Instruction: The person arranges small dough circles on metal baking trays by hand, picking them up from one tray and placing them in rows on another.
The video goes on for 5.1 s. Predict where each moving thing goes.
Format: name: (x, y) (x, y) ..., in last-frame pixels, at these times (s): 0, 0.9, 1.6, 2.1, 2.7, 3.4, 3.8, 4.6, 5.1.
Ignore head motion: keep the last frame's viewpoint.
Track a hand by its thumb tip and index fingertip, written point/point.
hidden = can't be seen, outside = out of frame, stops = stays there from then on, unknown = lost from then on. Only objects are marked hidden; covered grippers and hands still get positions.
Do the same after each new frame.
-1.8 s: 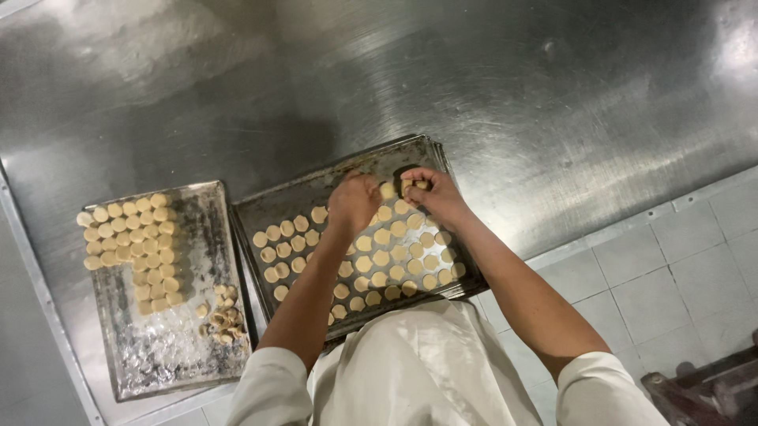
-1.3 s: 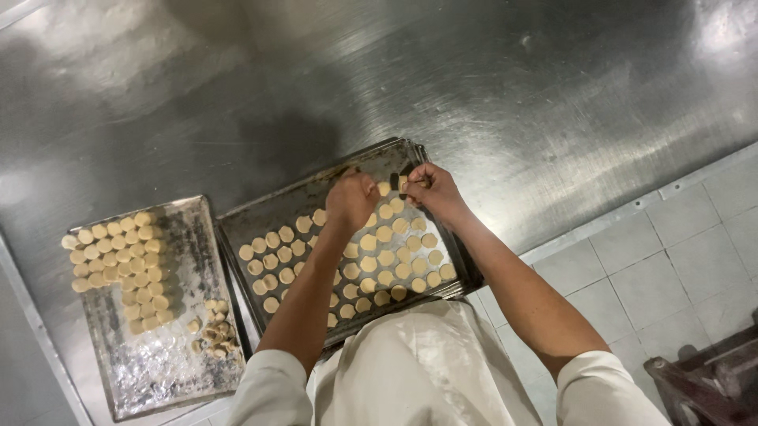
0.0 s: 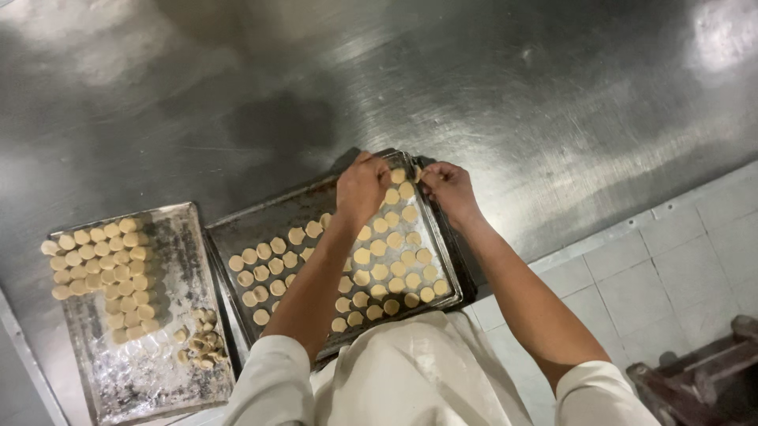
small stack of dough circles: (419, 174) (396, 189) (387, 187) (384, 190) (366, 196) (354, 212) (343, 218) (323, 230) (316, 229)
left hand: (392, 176)/(390, 175) (391, 188)/(393, 190) (378, 190)/(378, 190) (371, 196)/(370, 194) (356, 199)/(356, 197) (343, 216)/(345, 214) (332, 222)/(333, 219) (314, 232)/(317, 231) (308, 230)/(313, 231)
right hand: (421, 176)/(419, 178) (398, 185)/(388, 181) (386, 196)/(381, 180) (385, 195)/(379, 182) (374, 197)/(369, 188) (358, 212)/(353, 203) (347, 217)/(346, 209) (331, 223)/(330, 227) (329, 217)/(323, 214)

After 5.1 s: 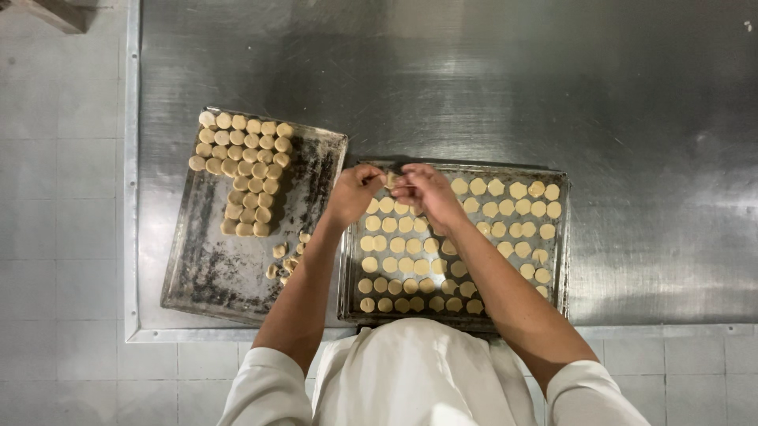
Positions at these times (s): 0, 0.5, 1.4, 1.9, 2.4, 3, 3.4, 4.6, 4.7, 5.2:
dark metal baking tray with rows of dough circles: (454, 245) (454, 245) (454, 245) (454, 245) (454, 245) (454, 245) (438, 189) (460, 197) (460, 197) (474, 199)
small stack of dough circles: (391, 180) (397, 179) (427, 225) (428, 186) (498, 239) (562, 234) (504, 224) (536, 203) (545, 205) hidden
left hand: (384, 178)/(385, 180) (386, 178)/(387, 182) (380, 158)/(380, 152) (423, 188)/(424, 189) (474, 175)/(473, 175) (321, 181)/(317, 174) (277, 208)/(277, 204) (428, 183)/(424, 184) (370, 193)/(369, 193) (339, 223)/(336, 219)
right hand: (410, 174)/(404, 169) (404, 173)/(401, 174) (426, 216)/(423, 217) (435, 187)/(430, 194) (506, 236)/(505, 241) (566, 236)/(566, 236) (511, 221)/(510, 224) (536, 200)/(536, 197) (548, 202)/(547, 196) (570, 239)/(576, 237)

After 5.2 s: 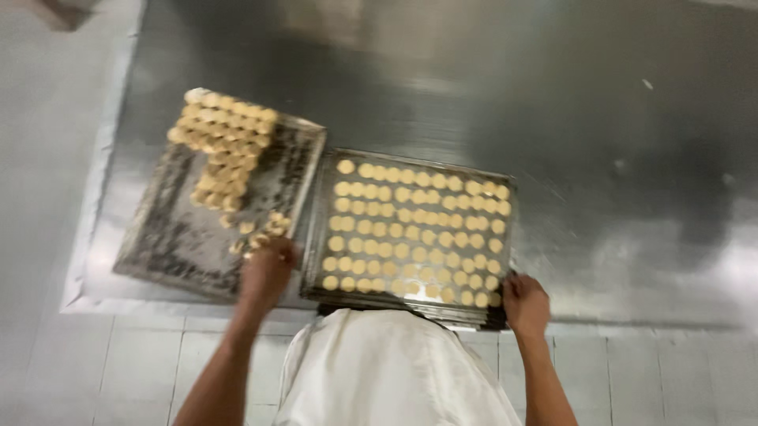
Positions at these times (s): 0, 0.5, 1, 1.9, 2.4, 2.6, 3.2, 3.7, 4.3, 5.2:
dark metal baking tray with rows of dough circles: (412, 233) (402, 224) (463, 231) (650, 219) stops
small stack of dough circles: hidden hidden hidden hidden hidden hidden hidden hidden (321, 230) (358, 257)
left hand: (288, 255)/(286, 251) (321, 236)/(318, 236) (412, 188)/(403, 191) (532, 211)/(521, 196) (433, 285)/(440, 269) (373, 319)/(373, 302) (348, 360)/(341, 344) (343, 337)/(344, 323) (247, 237)/(243, 208) (337, 265)/(331, 258)
right hand: (507, 283)/(513, 282) (490, 279)/(488, 284) (514, 326)/(513, 333) (575, 356)/(572, 359) (475, 296)/(464, 292) (417, 293)/(409, 290) (369, 200)/(361, 184) (331, 240)/(333, 217) (319, 241)/(317, 225) (355, 264)/(354, 250)

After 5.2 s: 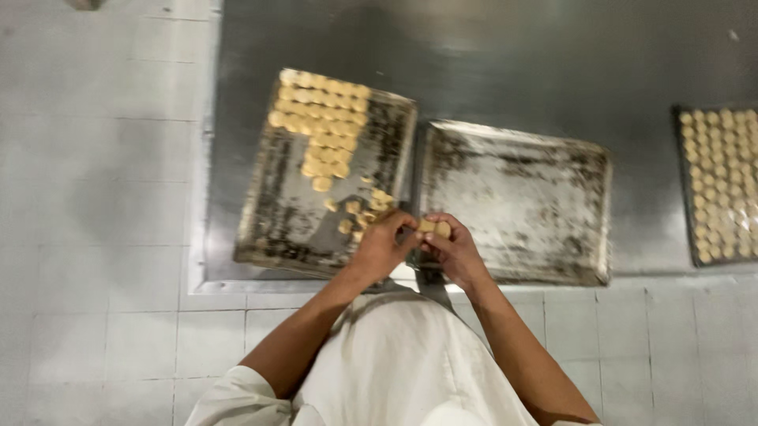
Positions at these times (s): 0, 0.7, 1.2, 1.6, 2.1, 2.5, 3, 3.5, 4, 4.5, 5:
small stack of dough circles: (435, 227) (443, 232) (442, 239) (445, 242) (458, 232) (474, 232) (486, 235) (493, 236) (498, 238) (493, 235) (508, 236)
dough circle: hidden (455, 224) hidden hidden hidden (493, 210) stops
left hand: (417, 234)/(411, 227) (406, 225)/(405, 224) (434, 239)/(433, 237) (436, 237)/(436, 238) (447, 226)/(444, 225) (458, 225)/(450, 224) (475, 228)/(467, 231) (488, 232)/(477, 236) (473, 227)/(460, 236) (487, 226)/(475, 229) (512, 238)/(500, 236)
right hand: (428, 233)/(426, 219) (438, 241)/(435, 225) (443, 243)/(438, 234) (446, 240)/(440, 234) (455, 236)/(454, 226) (469, 232)/(474, 228) (480, 234)/(484, 236) (486, 235)/(486, 236) (493, 236)/(493, 238) (503, 236)/(500, 238) (505, 238)/(501, 240)

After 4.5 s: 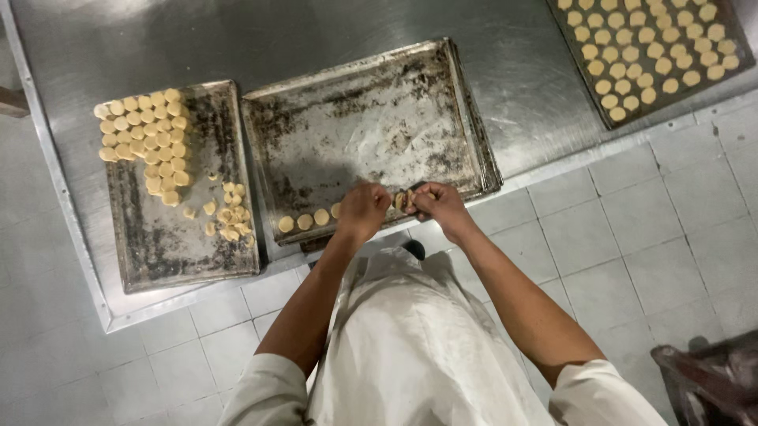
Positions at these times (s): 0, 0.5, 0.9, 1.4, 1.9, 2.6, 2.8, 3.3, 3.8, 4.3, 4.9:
small stack of dough circles: (406, 200) (415, 197) (436, 191) hidden hidden hidden hidden (452, 183) (486, 183) (470, 189) (462, 180)
left hand: (389, 197)/(382, 204) (412, 200)/(405, 202) (400, 194)/(400, 200) (404, 191)/(400, 197) (392, 192)/(391, 190) (382, 196)/(384, 187) (386, 202)/(384, 187) (433, 192)/(430, 189) (437, 175)/(433, 173) (444, 189)/(452, 175) (450, 184)/(446, 184)
right hand: (415, 196)/(414, 199) (416, 198)/(414, 202) (434, 192)/(435, 191) (446, 188)/(446, 191) (416, 199)/(415, 198) (415, 192)/(418, 192) (411, 191)/(412, 188) (452, 192)/(451, 176) (479, 190)/(482, 174) (470, 193)/(471, 180) (463, 186)/(461, 174)

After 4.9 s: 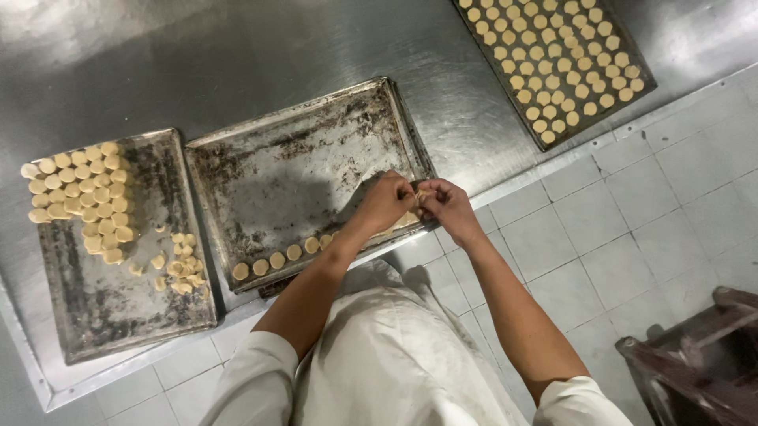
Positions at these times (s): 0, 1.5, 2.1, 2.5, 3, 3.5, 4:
small stack of dough circles: (422, 194) (375, 211) (362, 211) (355, 215) (339, 225) (335, 226) hidden
left hand: (411, 198)/(407, 198) (364, 215)/(358, 215) (353, 216)/(353, 214) (345, 220)/(341, 220) (331, 229)/(331, 227) (319, 233)/(316, 229) (288, 250)/(285, 251)
right hand: (423, 199)/(421, 188) (381, 213)/(376, 201) (367, 214)/(371, 212) (362, 216)/(363, 218) (347, 223)/(348, 227) (343, 224)/(342, 229) (296, 291)/(285, 282)

